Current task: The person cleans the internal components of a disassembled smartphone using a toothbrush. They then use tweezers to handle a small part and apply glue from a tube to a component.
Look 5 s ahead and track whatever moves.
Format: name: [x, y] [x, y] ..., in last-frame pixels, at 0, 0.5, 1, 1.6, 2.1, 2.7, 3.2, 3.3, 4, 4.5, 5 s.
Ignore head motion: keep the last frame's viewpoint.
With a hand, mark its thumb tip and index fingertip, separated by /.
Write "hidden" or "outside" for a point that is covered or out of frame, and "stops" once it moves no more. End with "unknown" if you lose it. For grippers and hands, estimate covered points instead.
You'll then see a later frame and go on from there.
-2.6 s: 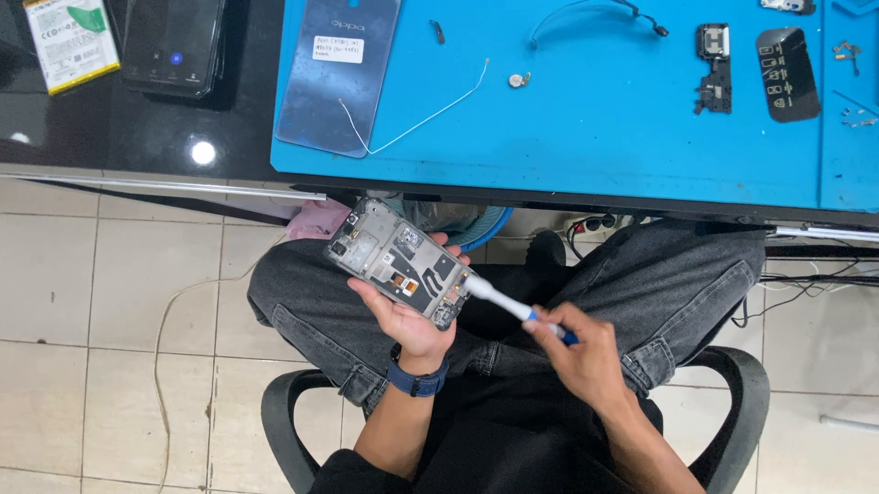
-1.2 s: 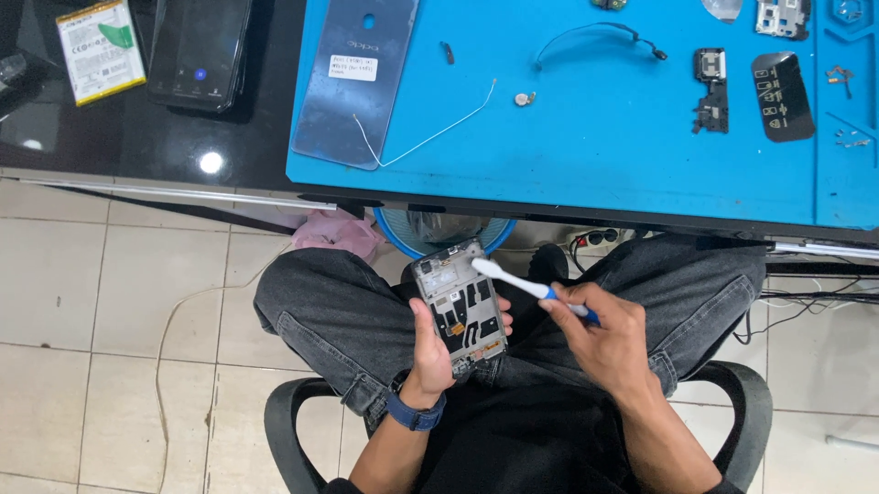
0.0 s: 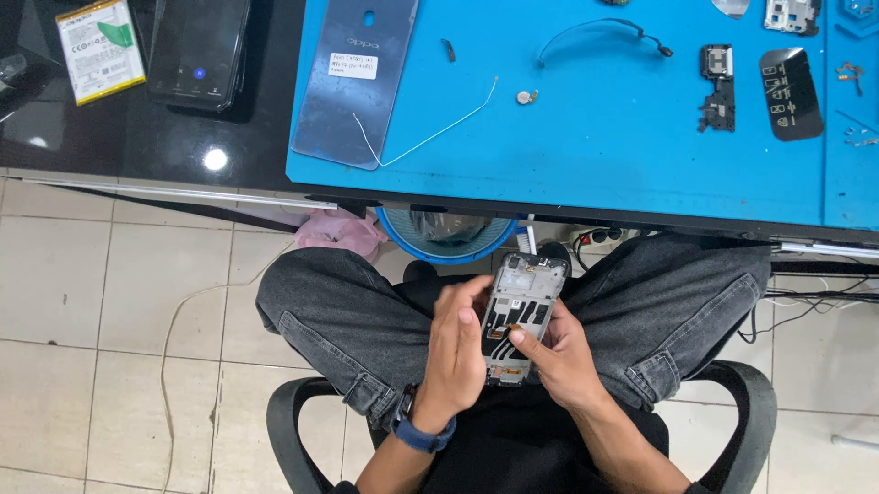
disassembled smartphone frame: [519, 318] [524, 307] [517, 283] [492, 299] [433, 269] [407, 271] [401, 270] [400, 268] [413, 271] stops
blue and white toothbrush: [532, 242] [543, 229] hidden hidden [509, 346] [510, 348] [500, 359] [520, 325] [495, 352] [520, 313] [527, 318]
right hand: [514, 333]/[519, 297] [524, 307]/[526, 287] [520, 291]/[520, 273] [515, 304]/[511, 277] [520, 367]/[518, 357] [522, 362]/[519, 348] [513, 368]/[515, 357] [519, 357]/[520, 346] [501, 370]/[503, 360] [516, 338]/[518, 329] [522, 346]/[523, 335]

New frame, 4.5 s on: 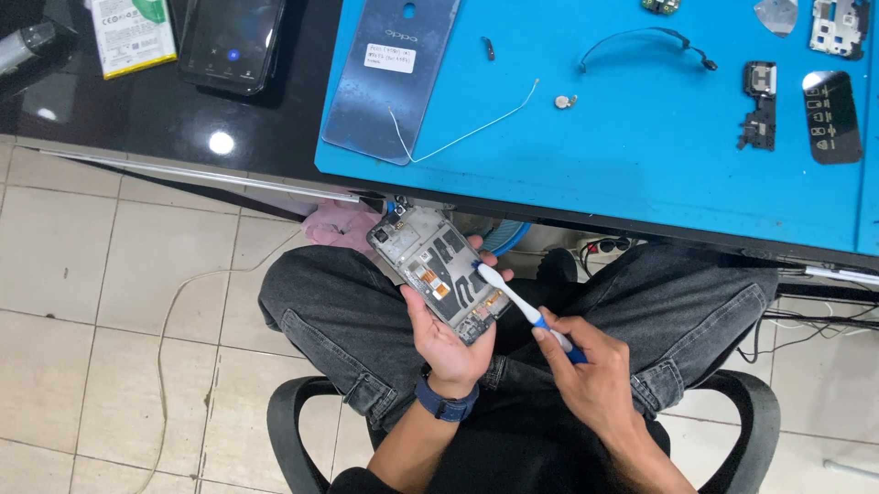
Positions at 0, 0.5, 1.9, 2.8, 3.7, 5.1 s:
disassembled smartphone frame: [438, 272] [434, 272] [454, 271] [484, 311] [493, 319] [458, 278]
blue and white toothbrush: [536, 317] [543, 323] [538, 318] [544, 327] [553, 277] [604, 307]
left hand: [405, 290]/[446, 239] [403, 292]/[445, 241] [418, 286]/[473, 246] [445, 303]/[492, 282] [457, 304]/[502, 281] [427, 281]/[471, 257]
right hand: [531, 343]/[533, 333] [536, 351]/[537, 339] [533, 357]/[535, 345] [559, 327]/[562, 330] [557, 291]/[557, 288] [613, 330]/[611, 314]

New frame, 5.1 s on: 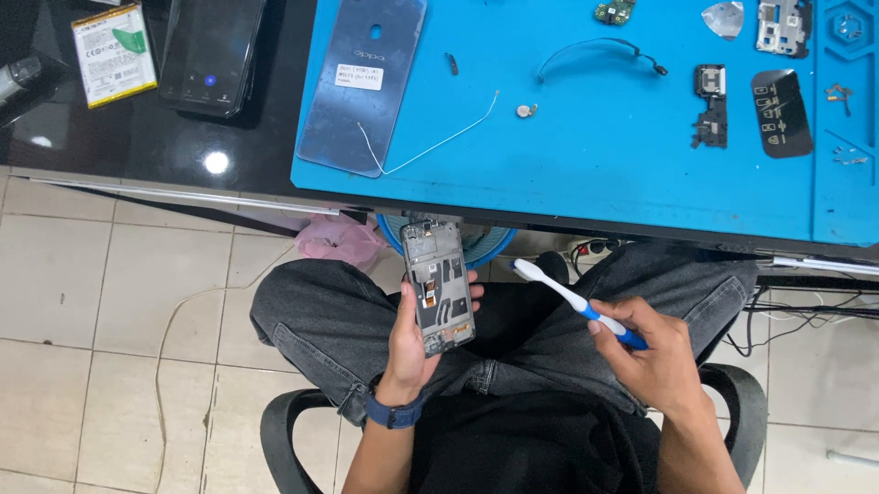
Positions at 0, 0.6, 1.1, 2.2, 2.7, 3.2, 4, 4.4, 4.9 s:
disassembled smartphone frame: [438, 285] [413, 340] [472, 236] [566, 217] [570, 189] [580, 187] stops
blue and white toothbrush: [582, 306] [648, 142] [681, 100] hidden hidden outside outside outside outside
small round vibration motor: [523, 111] [523, 111] [523, 111] [523, 111] [523, 111] [523, 111] [523, 111] [523, 111] [520, 172]
left hand: [407, 290]/[450, 264] [426, 419]/[448, 312] [464, 273]/[451, 191] [552, 255]/[568, 174] [548, 244]/[543, 159] [497, 143]/[496, 118] [514, 120]/[508, 96] [478, 130]/[478, 106] [496, 123]/[499, 119]
right hand: [592, 329]/[590, 313] [670, 159]/[671, 145] [694, 127]/[710, 132] unknown

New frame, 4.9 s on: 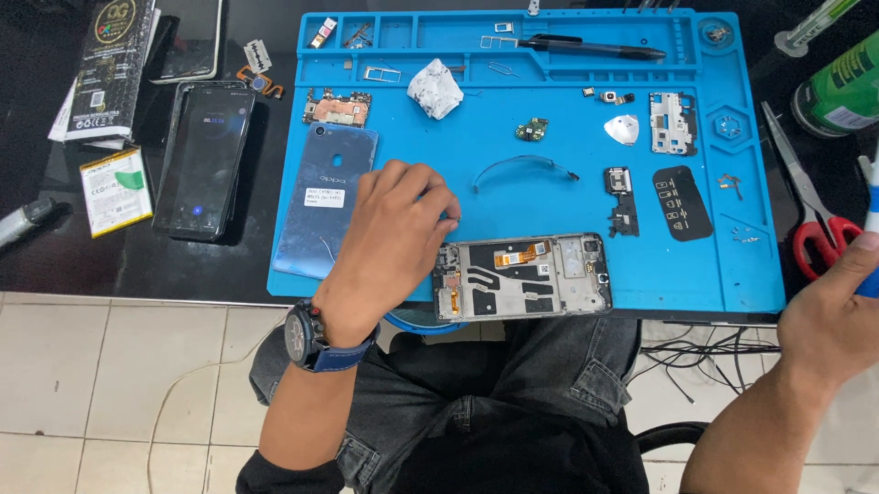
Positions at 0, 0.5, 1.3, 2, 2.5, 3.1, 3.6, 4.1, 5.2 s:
blue and white toothbrush: [872, 220] [674, 322] [491, 417] [490, 432] [491, 445] [492, 435] [491, 435] [488, 419] [490, 413]
small round vibration motor: [461, 273] [460, 348] [435, 377] [432, 392] [427, 398] [434, 410] [432, 412] [429, 401] [425, 404]
left hand: [449, 222]/[450, 220] [454, 353]/[452, 341] [436, 386]/[405, 356] [432, 404]/[422, 397] [426, 406]/[419, 401] [443, 426]/[407, 406] [440, 421]/[405, 405] [433, 412]/[412, 392] [428, 412]/[412, 390]

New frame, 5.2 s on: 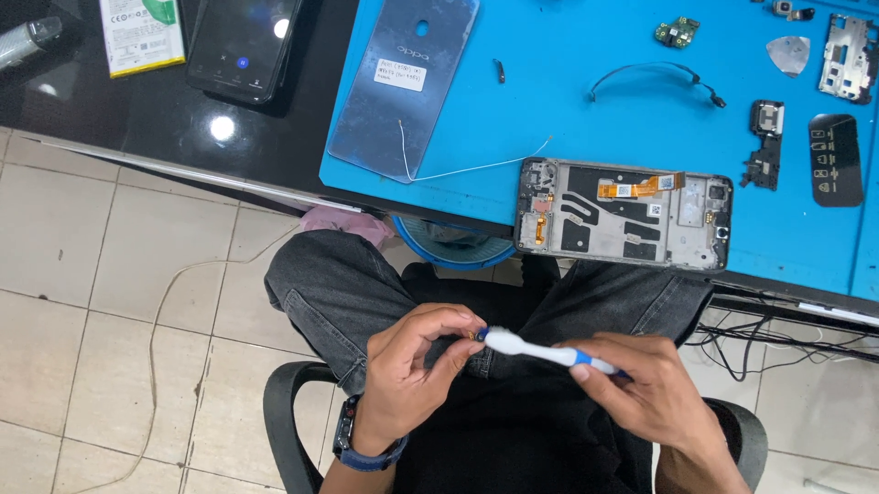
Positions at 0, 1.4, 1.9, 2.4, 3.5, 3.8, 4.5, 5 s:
blue and white toothbrush: [577, 358] [592, 344] [709, 371] outside outside stops
small round vibration motor: [479, 335] hidden hidden hidden [530, 309] [544, 290] [589, 215] [583, 219]
metal tweezers with yellow label: hidden hidden hidden outside outside outside outside [822, 265]
left hand: [480, 344]/[470, 318] [498, 339]/[489, 305] [506, 336]/[504, 309] [501, 330]/[509, 326] [523, 313]/[532, 300] [531, 293]/[545, 279] [577, 232]/[596, 200] [576, 257]/[584, 218]
right hand: [574, 362]/[557, 344] [587, 354]/[579, 346] [696, 380]/[682, 373] outside unknown

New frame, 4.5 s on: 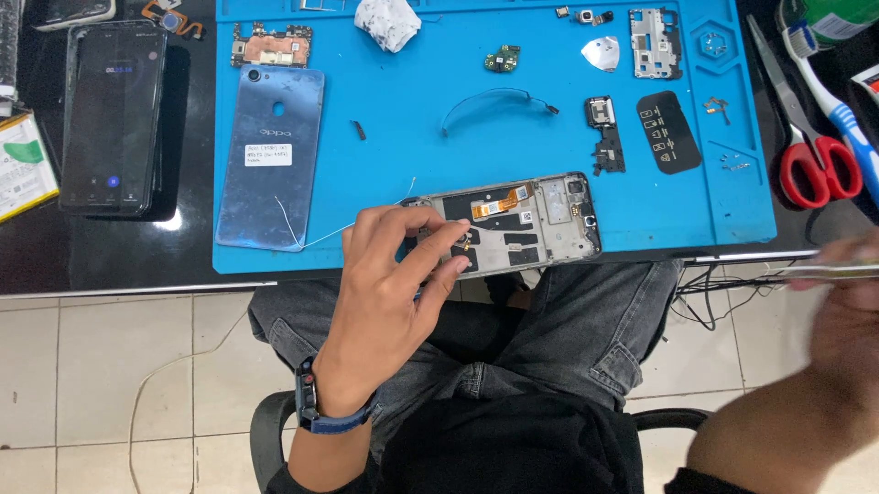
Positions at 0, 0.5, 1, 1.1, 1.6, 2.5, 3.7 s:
metal tweezers with yellow label: [841, 272] [579, 271] [573, 260] [572, 261] [566, 249] [583, 242] [713, 309]
left hand: [461, 261]/[465, 229] [471, 281]/[466, 246] [466, 288]/[458, 249] [465, 289]/[458, 250] [460, 289]/[458, 254] [460, 292]/[459, 254] [465, 255]/[464, 247]
right hand: [856, 282]/[848, 255] [550, 272]/[573, 263] [539, 264]/[558, 257] [536, 263]/[554, 257] [540, 254]/[557, 252] [535, 242]/[543, 243] [687, 253]/[689, 234]

